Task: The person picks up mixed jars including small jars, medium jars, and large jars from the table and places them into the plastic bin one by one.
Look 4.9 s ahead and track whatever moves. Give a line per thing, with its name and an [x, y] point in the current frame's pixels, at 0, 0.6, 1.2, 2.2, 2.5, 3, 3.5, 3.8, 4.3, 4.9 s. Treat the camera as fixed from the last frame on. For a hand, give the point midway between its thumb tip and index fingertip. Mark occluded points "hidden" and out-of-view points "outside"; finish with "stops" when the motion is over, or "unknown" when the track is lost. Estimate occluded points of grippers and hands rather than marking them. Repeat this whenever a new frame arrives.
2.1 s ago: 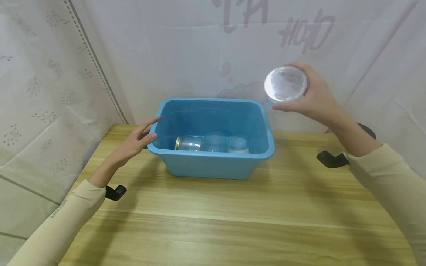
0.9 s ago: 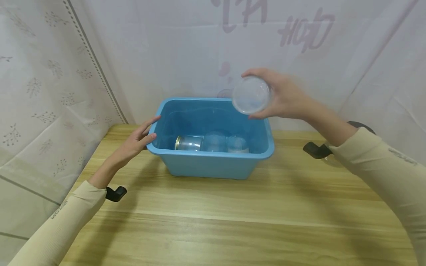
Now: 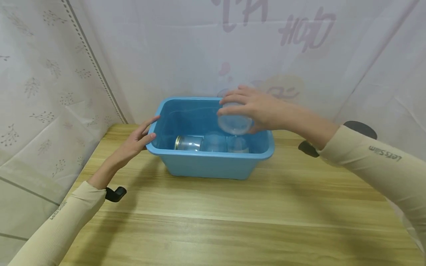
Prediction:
clear plastic jar with translucent lid: [235, 114] [233, 113] [227, 137] stops
right hand: [240, 126] [240, 133] [236, 140] [246, 122] [256, 117] [271, 111] [289, 106] [300, 103] [311, 104] [326, 105]

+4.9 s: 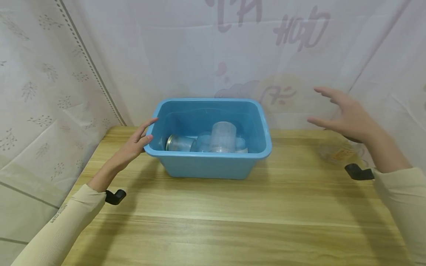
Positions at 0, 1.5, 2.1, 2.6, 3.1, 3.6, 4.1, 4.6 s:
right hand: [322, 104] [360, 107] [362, 117] [363, 123] [363, 127] [362, 128] [362, 128] [361, 125]

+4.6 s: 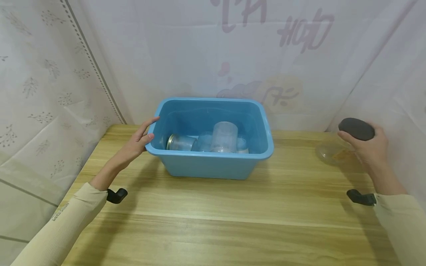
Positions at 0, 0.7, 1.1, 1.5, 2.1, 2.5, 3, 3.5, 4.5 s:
large clear jar with black lid and yellow label: [343, 143] [343, 138] [342, 134] [340, 129] [335, 122] [334, 119] [332, 117] [330, 114] [325, 106]
right hand: [361, 128] [360, 120] [358, 116] [357, 111] [350, 106] [349, 103] [347, 100] [346, 97] [338, 91]

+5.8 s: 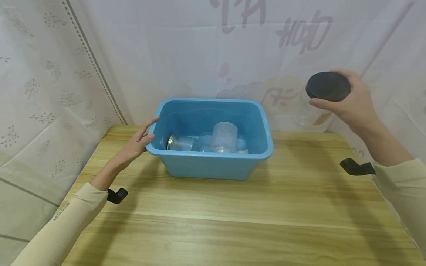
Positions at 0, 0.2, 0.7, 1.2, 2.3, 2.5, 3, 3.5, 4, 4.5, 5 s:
large clear jar with black lid and yellow label: [318, 102] [316, 101] [313, 98] [310, 95] [303, 88] [302, 87] [297, 85] [286, 83] [272, 84] [258, 92] [242, 100]
right hand: [330, 87] [328, 86] [325, 84] [322, 81] [313, 74] [311, 73] [304, 73] [290, 78] [275, 86] [260, 97] [243, 110]

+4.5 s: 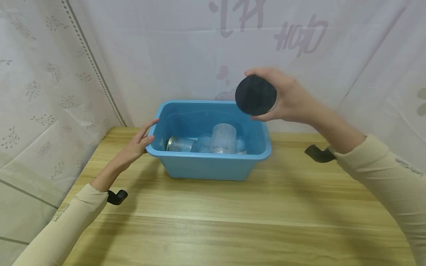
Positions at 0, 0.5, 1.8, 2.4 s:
large clear jar with black lid and yellow label: [256, 94] [240, 102] [213, 114] [180, 131]
right hand: [258, 98] [242, 111] [210, 134] [214, 142]

